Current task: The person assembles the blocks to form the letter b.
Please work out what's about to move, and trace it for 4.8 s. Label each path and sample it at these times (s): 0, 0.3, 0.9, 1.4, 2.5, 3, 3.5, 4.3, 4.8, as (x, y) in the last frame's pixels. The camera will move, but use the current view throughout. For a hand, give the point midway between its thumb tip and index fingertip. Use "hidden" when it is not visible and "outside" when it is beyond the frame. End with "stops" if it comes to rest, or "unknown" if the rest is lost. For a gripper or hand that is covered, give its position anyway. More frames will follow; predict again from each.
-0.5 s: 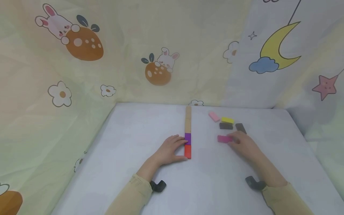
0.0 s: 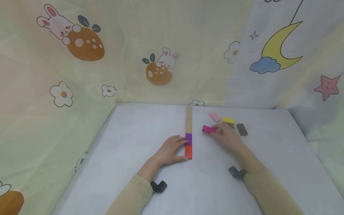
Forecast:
magenta block: (209, 130) (202, 124) (199, 123) stops
right hand: (213, 131) (207, 126) (202, 124) (202, 124) (202, 125) (207, 126) (232, 128) (248, 131) (247, 131)

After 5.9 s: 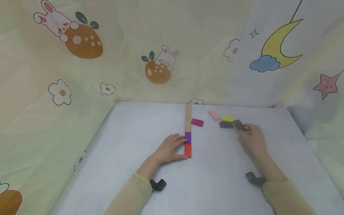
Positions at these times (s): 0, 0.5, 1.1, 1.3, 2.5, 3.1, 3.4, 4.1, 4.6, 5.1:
dark gray block: (240, 125) (222, 128) (212, 128) (211, 128) stops
right hand: (245, 129) (228, 131) (218, 129) (216, 129) (215, 128) (215, 128) (215, 128) (230, 122) (233, 123) (233, 124)

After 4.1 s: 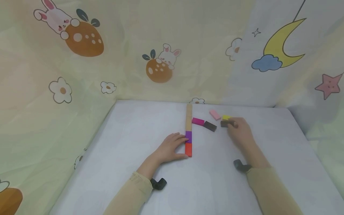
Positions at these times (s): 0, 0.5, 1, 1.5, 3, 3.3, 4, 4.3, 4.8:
dark gray block: (227, 124) (227, 124) (226, 124) (226, 124) (222, 129) (221, 132) stops
right hand: (231, 122) (234, 123) (234, 124) (232, 125) (227, 131) (226, 134) stops

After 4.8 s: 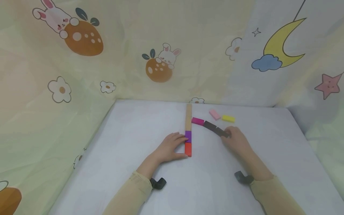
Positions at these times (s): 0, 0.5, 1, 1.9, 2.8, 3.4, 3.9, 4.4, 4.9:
right hand: (226, 135) (225, 134) (222, 132) (220, 131) (220, 137) (219, 137) (220, 137) (221, 136) (216, 130)

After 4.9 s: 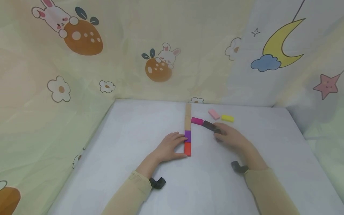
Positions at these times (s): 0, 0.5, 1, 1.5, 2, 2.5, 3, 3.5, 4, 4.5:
yellow block: (227, 118) (227, 118) (227, 118) (227, 118) (227, 118) (227, 118) (228, 119) (228, 118) (227, 124) (218, 142)
right hand: (215, 130) (215, 131) (220, 134) (219, 137) (227, 126) (236, 120) (235, 119) (236, 119) (235, 123) (226, 141)

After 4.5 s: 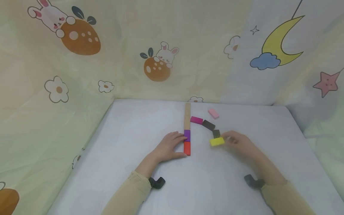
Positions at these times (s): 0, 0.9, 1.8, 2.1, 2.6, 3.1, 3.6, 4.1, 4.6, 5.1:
yellow block: (217, 142) (212, 147) stops
right hand: (225, 140) (217, 145) (219, 143) (218, 144) (218, 142) (220, 145) (220, 148) (226, 136) (224, 117) (219, 116)

